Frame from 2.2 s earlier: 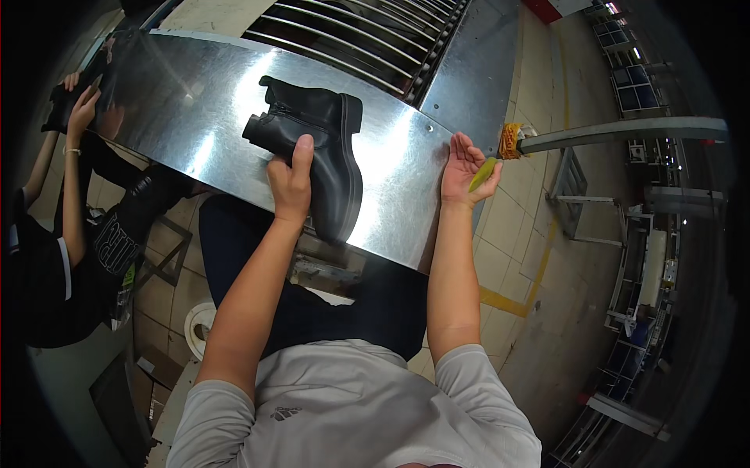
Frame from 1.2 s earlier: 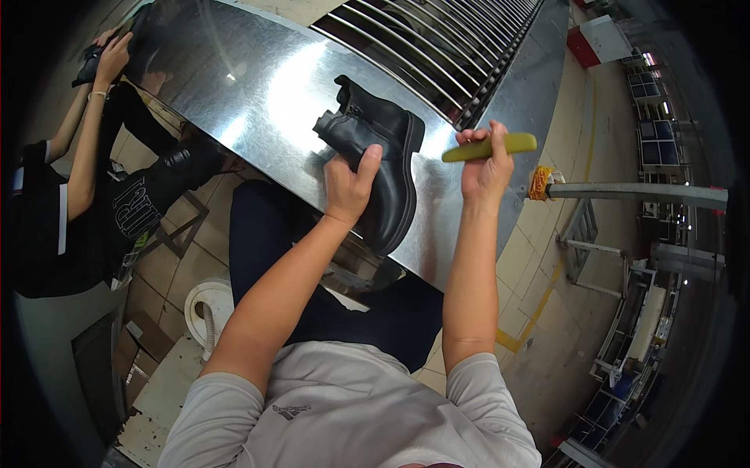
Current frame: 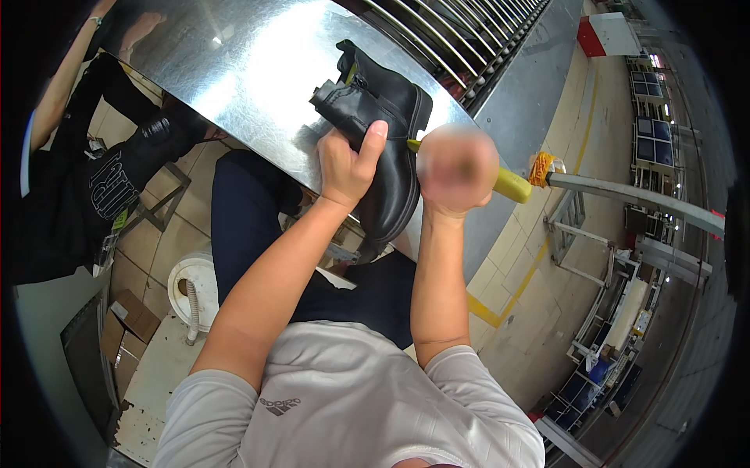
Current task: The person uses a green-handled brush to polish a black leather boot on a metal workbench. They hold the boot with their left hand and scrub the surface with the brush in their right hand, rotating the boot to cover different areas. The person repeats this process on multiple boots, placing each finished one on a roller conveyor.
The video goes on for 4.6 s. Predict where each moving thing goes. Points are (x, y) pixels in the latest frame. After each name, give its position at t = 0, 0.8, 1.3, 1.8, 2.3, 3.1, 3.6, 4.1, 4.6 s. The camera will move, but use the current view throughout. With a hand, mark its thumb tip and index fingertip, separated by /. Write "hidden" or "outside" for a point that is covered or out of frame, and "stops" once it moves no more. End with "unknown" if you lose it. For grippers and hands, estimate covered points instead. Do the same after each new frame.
green polishing tool: (471, 167) (366, 316) (430, 271) (399, 170) (405, 180) (462, 190) (467, 179) (366, 106) (250, 75)
black leather ankle boot: (380, 140) (381, 133) (292, 176) (271, 213) (274, 223) (340, 194) (335, 205) (327, 213) (321, 200)
left hand: (381, 126)/(378, 128) (375, 119)/(375, 120) (288, 201)/(277, 168) (282, 250)/(262, 194) (284, 250)/(273, 197) (327, 219)/(334, 189) (327, 239)/(341, 213) (319, 245)/(355, 238) (336, 243)/(367, 238)
right hand: (485, 146)/(459, 156) (332, 304)/(341, 296) (409, 257)/(401, 259) (423, 137)/(389, 151) (409, 153)/(380, 163) (480, 168)/(452, 175) (475, 157)/(447, 171) (331, 89)/(335, 120) (213, 72)/(230, 96)

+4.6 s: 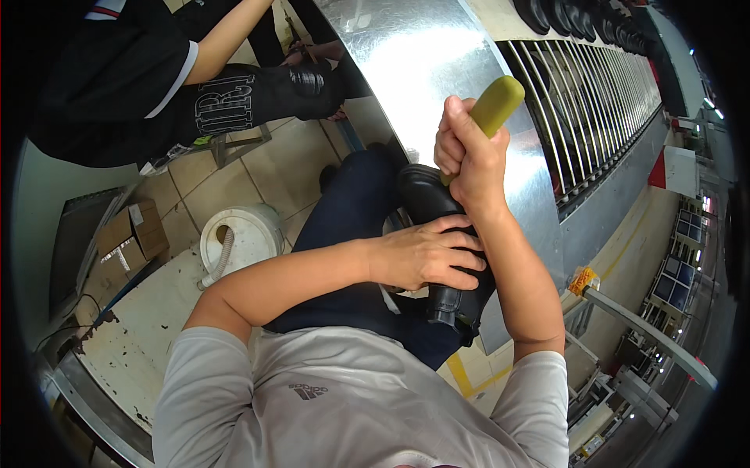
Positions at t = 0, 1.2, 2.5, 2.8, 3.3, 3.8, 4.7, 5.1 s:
green polishing tool: (479, 126) (529, 210) (537, 202) (533, 201) (416, 261) (480, 271) (533, 207) (540, 216)
black leather ankle boot: (445, 240) (432, 208) (441, 219) (435, 226) (416, 225) (397, 236) stops
left hand: (439, 279)/(471, 287) (505, 165)/(505, 150) (497, 161)/(506, 147) (500, 168)/(501, 163) (486, 188)/(474, 186) (417, 230)/(403, 208) (443, 224)/(421, 222) (445, 221)/(419, 221)
right hand: (453, 98)/(448, 125) (544, 191)/(533, 185) (546, 183)/(533, 179) (541, 181)/(526, 179) (401, 253)/(439, 237) (476, 248)/(482, 230) (527, 186)/(517, 171) (548, 201)/(530, 183)

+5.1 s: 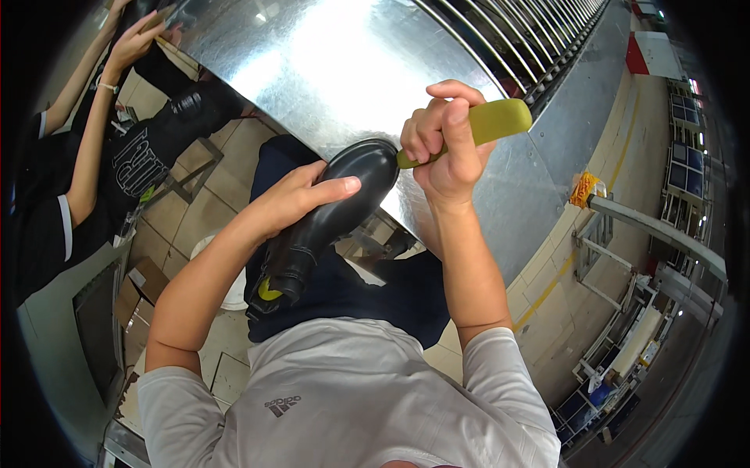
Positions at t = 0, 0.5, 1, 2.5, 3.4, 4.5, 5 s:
green polishing tool: (464, 131) (476, 134) (445, 125) (480, 165) (473, 105) (488, 114) (510, 185)
black leather ankle boot: (322, 219) (325, 217) (320, 220) (380, 102) (356, 101) (366, 101) (379, 98)
left hand: (356, 181)/(347, 186) (357, 180)/(353, 183) (355, 178)/(348, 188) (423, 184)/(430, 128) (410, 187)/(405, 168) (415, 172)/(409, 163) (420, 158)/(426, 155)
right hand: (463, 106)/(435, 92) (495, 111)/(456, 98) (416, 104)/(403, 97) (493, 139)/(483, 139) (460, 83)/(449, 89) (463, 110)/(458, 116) (519, 160)/(511, 147)

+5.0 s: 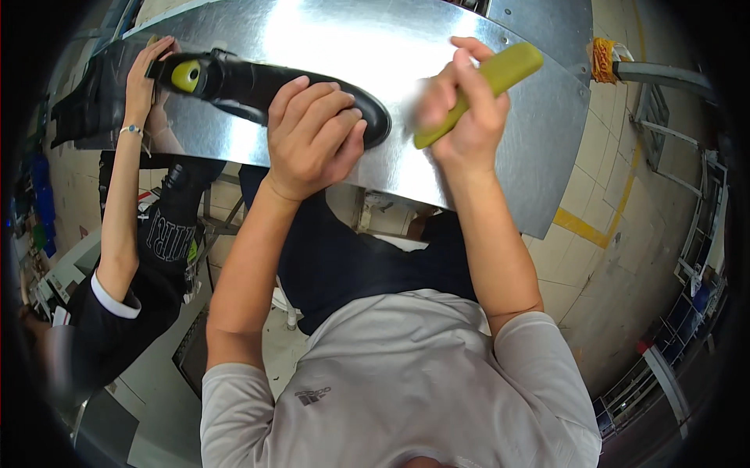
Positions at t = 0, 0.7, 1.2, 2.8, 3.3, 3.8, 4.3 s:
green polishing tool: (477, 92) (440, 91) (398, 22) (479, 19) (513, 55) (510, 63) (513, 58)
black leather ankle boot: (270, 96) (277, 100) (286, 94) hidden hidden hidden hidden
left hand: (354, 119)/(356, 113) (162, 103)/(199, 66) (196, 93)/(219, 67) outside (109, 179)/(88, 175) outside (170, 2)/outside
right hand: (465, 57)/(453, 46) (430, 52)/(437, 64) (370, 3)/(378, 9) outside (506, 23)/(500, 29) (510, 36)/(504, 40) (502, 30)/(498, 34)

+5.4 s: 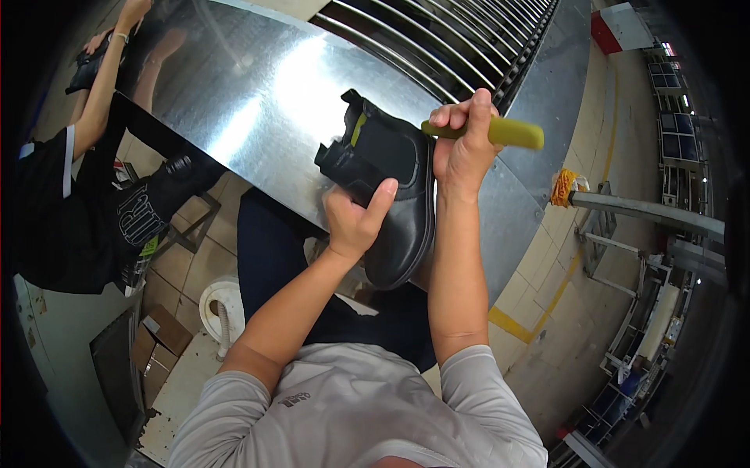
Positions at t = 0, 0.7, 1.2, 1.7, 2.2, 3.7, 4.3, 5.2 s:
green polishing tool: (482, 131) (489, 184) (488, 181) (484, 160) (446, 305) (421, 228) (429, 210) (419, 208)
black leather ankle boot: (384, 181) (389, 180) (390, 179) (384, 178) (389, 180) (321, 267) (330, 284) (316, 276)
left hand: (390, 183)/(385, 179) (391, 180)/(386, 174) (396, 182)/(391, 175) (388, 176)/(384, 176) (390, 169)/(384, 172) (300, 272)/(287, 228) (307, 278)/(302, 249) (301, 269)/(303, 245)
right hand: (486, 96)/(469, 118) (507, 152)/(480, 169) (521, 152)/(490, 161) (474, 145)/(452, 158) (385, 276)/(400, 268) (438, 197)/(417, 211) (441, 176)/(422, 197) (427, 177)/(409, 197)

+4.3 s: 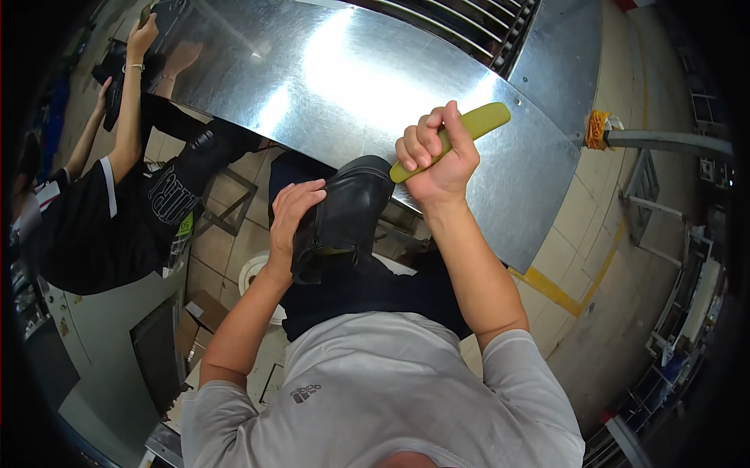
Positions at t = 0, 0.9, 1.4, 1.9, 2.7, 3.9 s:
green polishing tool: (450, 140) (437, 135) (449, 136) (409, 116) (523, 182) (474, 144)
black leather ankle boot: (346, 216) (340, 218) (345, 212) (340, 222) (390, 199) (376, 182)
left hand: (331, 227)/(323, 194) (325, 217)/(324, 191) (324, 213)/(327, 187) (323, 217)/(324, 190) (379, 238)/(398, 207) (402, 229)/(417, 216)
right hand: (456, 104)/(440, 127) (440, 104)/(425, 126) (448, 101)/(434, 124) (373, 111)/(374, 131) (513, 159)/(505, 147) (444, 133)/(455, 134)

